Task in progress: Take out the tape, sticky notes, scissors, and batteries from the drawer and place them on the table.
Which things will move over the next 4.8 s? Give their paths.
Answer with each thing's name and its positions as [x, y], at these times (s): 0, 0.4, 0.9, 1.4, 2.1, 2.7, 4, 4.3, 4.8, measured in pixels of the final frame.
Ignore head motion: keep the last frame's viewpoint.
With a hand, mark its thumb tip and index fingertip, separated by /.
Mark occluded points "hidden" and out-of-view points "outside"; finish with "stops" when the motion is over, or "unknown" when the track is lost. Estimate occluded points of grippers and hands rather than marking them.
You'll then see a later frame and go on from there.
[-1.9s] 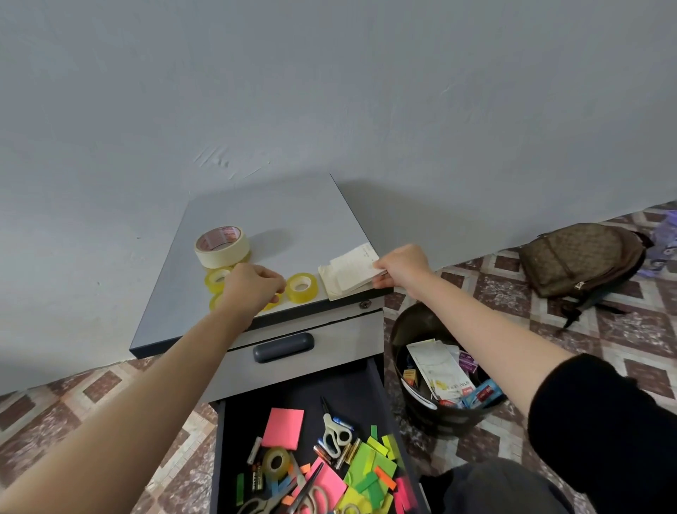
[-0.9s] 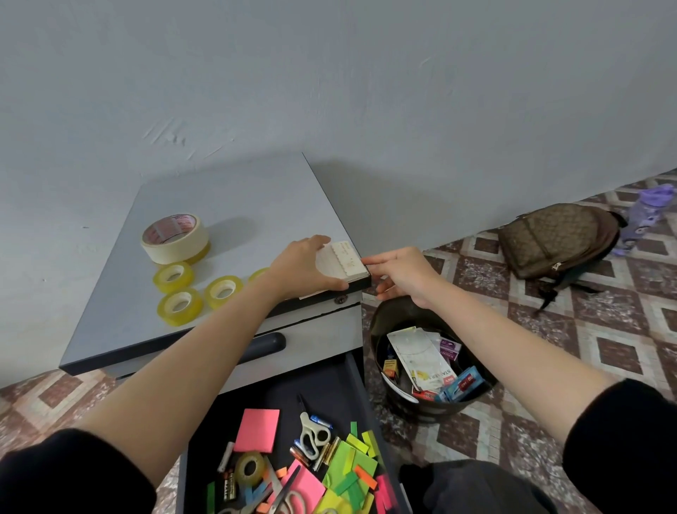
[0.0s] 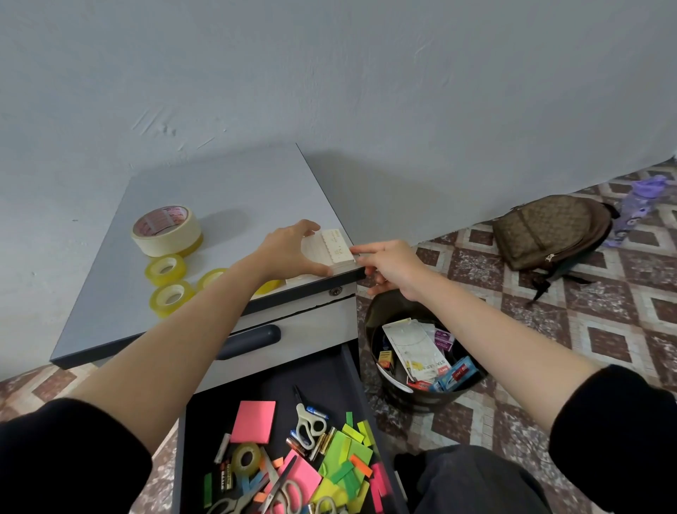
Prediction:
white paper note stack: [328, 251] [316, 257] stops
pink sticky note pad: hidden outside outside outside outside outside [237, 502] [238, 462] [245, 458]
pink sticky note pad: [299, 477] [299, 477] [299, 477] [299, 477] [299, 477] [299, 477] [290, 488] [290, 496] [292, 509]
left hand: [335, 270]/[320, 226] [266, 265]/[266, 268] [205, 480]/[211, 484] [221, 483]/[225, 483] outside/[267, 511] [256, 509]/[263, 497] [231, 483]/[230, 479] [238, 459]/[228, 445] [240, 451]/[240, 456]
right hand: [358, 258]/[349, 246] [341, 277]/[338, 282] [285, 444]/[283, 454] [282, 446]/[279, 453] [281, 451]/[275, 458] [295, 451]/[287, 456] [294, 483]/[294, 481] [290, 500]/[292, 467] [290, 489]/[292, 487]

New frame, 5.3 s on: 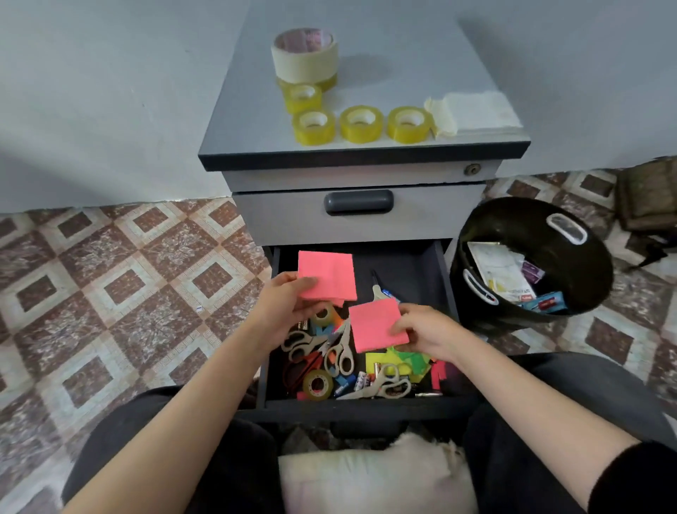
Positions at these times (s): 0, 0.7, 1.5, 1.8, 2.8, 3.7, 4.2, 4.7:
pink sticky note pad: [327, 276] [370, 230] [470, 33] [478, 39] [465, 80] [467, 99] hidden hidden
pink sticky note pad: [378, 324] [444, 280] [588, 77] [581, 75] [556, 57] [461, 68] [462, 77] [462, 82]
left hand: [318, 278]/[313, 279] [341, 228]/[349, 227] [432, 49]/[442, 46] [444, 45]/[456, 41] [442, 81]/[439, 65] [435, 61]/[439, 72] [440, 79]/[435, 77] [435, 86]/[431, 85]
right hand: [389, 335]/[377, 315] [466, 261]/[452, 259] [600, 110]/[610, 98] [591, 109]/[594, 95] [564, 86]/[567, 72] [484, 82]/[479, 76] [482, 87]/[484, 87] [490, 92]/[487, 92]

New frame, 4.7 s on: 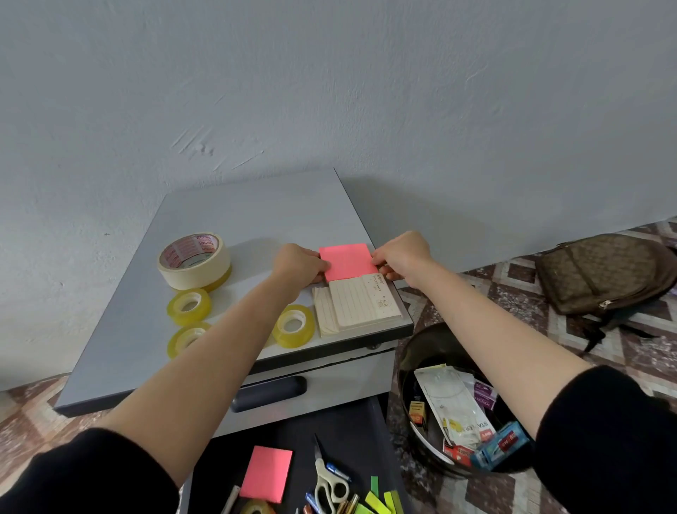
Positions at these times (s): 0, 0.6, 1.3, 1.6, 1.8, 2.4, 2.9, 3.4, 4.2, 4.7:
pink sticky note pad: [266, 474] [266, 474] [266, 474] [266, 474] [266, 474] [266, 474] [268, 473] [271, 472] [244, 500] [252, 510]
left hand: [326, 266]/[325, 262] [314, 259]/[316, 259] [201, 473]/[196, 448] outside outside [237, 491]/[240, 491] [268, 483]/[238, 456] [277, 482]/[234, 462] [235, 499]/[229, 497] outside/[239, 501]
right hand: [376, 263]/[375, 262] [381, 256]/[379, 257] [324, 445]/[325, 463] outside outside [329, 472]/[322, 473] [332, 462]/[324, 463] [325, 467]/[315, 468] [320, 485]/[310, 488] [328, 502]/[325, 505]

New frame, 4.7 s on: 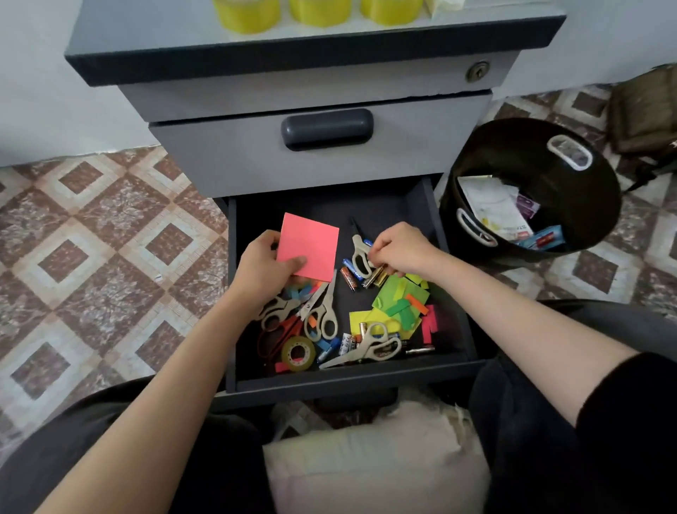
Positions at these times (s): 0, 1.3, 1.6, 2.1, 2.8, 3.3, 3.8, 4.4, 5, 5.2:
pink sticky note pad: [308, 247] [315, 248] [314, 247] [313, 243] [299, 228] [267, 260] [312, 247] [467, 62] outside outside
green sticky note pad: [401, 300] [390, 313] [375, 275] [371, 268] [353, 288] [380, 266] [446, 254] [569, 125] [616, 15] [603, 9]
left hand: [302, 257]/[293, 242] [306, 253]/[301, 238] [307, 255]/[300, 238] [300, 243]/[299, 243] [294, 235]/[293, 227] [260, 265]/[259, 253] [296, 245]/[296, 235] [397, 89]/[416, 78] outside outside
right hand: [376, 257]/[372, 260] [383, 309]/[391, 301] [379, 263]/[384, 268] [381, 256]/[384, 262] [373, 302]/[347, 260] [373, 264]/[364, 256] [434, 225]/[424, 223] [593, 132]/[570, 118] [634, 34]/[644, 32] [623, 30]/[627, 18]

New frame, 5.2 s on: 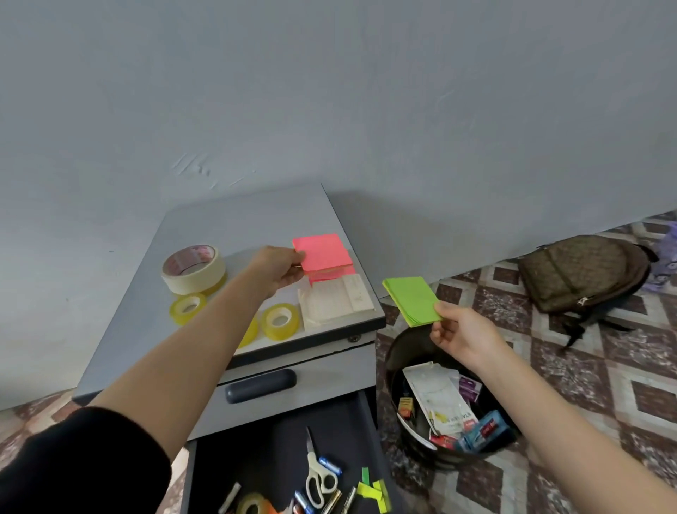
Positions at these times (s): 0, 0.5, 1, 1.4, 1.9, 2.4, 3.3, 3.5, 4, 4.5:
pink sticky note pad: [323, 252] [328, 260] [329, 262] [330, 272] [330, 272] [330, 272] hidden hidden hidden hidden
green sticky note pad: [413, 301] [406, 311] [388, 260] [329, 242] [327, 255] [329, 259] [328, 260] [328, 260] [328, 260] hidden
left hand: [305, 255]/[305, 255] [310, 261]/[310, 262] [310, 265]/[307, 264] [297, 261]/[306, 267] [314, 265]/[310, 267] [315, 266]/[309, 268] [258, 337]/[256, 342] [238, 426]/[237, 438] outside outside
right hand: [431, 308]/[427, 305] [422, 317]/[421, 316] [407, 274]/[406, 273] [347, 251]/[351, 248] [345, 259]/[347, 254] [350, 265]/[352, 260] [337, 313]/[337, 317] [310, 404]/[309, 413] outside [304, 494]/[296, 506]

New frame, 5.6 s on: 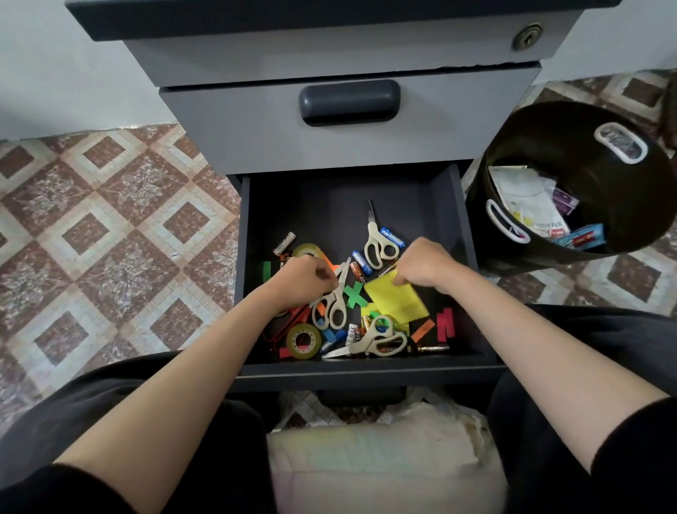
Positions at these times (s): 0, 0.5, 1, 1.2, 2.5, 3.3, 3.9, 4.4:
yellow sticky note pad: [396, 298] [356, 288] [336, 273] [338, 274] [333, 255] [329, 189] outside outside
yellow sticky note pad: [377, 322] [377, 322] [377, 322] [383, 318] [375, 286] [446, 214] outside outside
left hand: [335, 278]/[336, 280] [350, 278]/[343, 281] [325, 263]/[322, 255] [325, 265]/[320, 256] [316, 256]/[319, 261] [298, 195]/[303, 196] outside outside
right hand: [390, 282]/[402, 270] [361, 250]/[361, 254] [394, 302]/[395, 303] [398, 309]/[396, 314] [383, 286]/[393, 282] [441, 197]/[469, 211] [668, 34]/[659, 44] outside

